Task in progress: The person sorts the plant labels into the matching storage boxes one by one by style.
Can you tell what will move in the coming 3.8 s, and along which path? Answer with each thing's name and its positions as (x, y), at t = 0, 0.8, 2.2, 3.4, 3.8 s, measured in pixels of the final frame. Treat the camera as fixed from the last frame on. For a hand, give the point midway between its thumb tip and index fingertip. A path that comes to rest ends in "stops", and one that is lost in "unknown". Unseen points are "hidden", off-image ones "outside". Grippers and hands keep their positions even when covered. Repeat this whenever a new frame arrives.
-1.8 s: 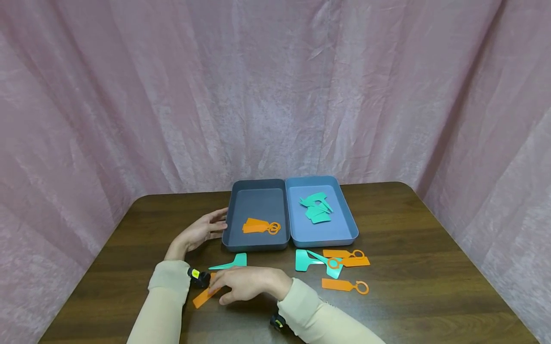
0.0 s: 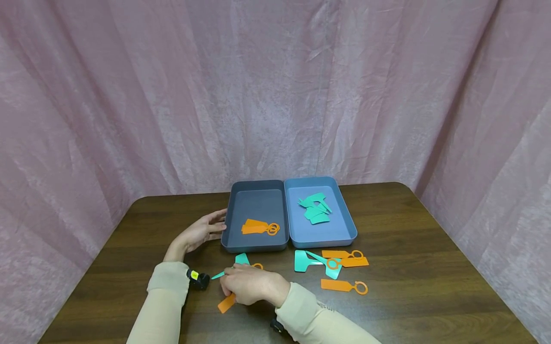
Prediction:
orange ring-top plant label: (229, 301) (235, 293) (234, 288) stops
orange ring-top plant label: (254, 268) (231, 280) stops
right hand: (232, 297) (238, 287) (242, 284) (240, 284) (240, 280)

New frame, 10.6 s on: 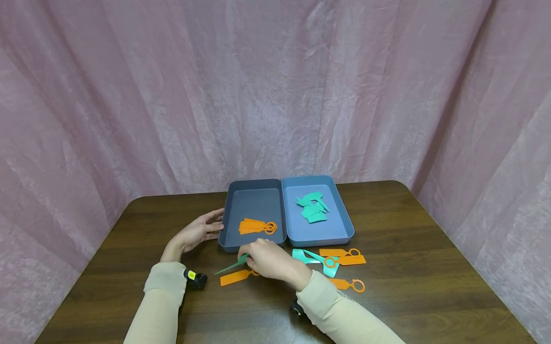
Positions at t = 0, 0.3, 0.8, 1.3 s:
green T-shaped plant label: (238, 263) (241, 259) (247, 247) (267, 227)
right hand: (241, 260) (241, 255) (246, 244) (263, 224)

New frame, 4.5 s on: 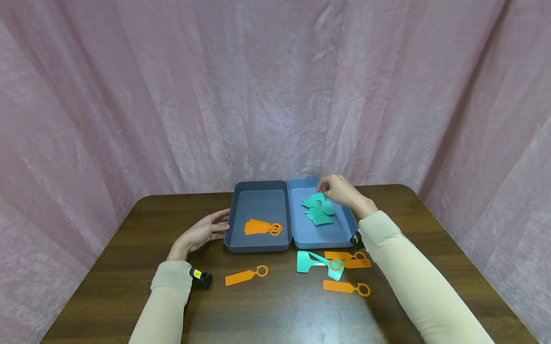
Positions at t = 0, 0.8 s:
right hand: (318, 192) (305, 208)

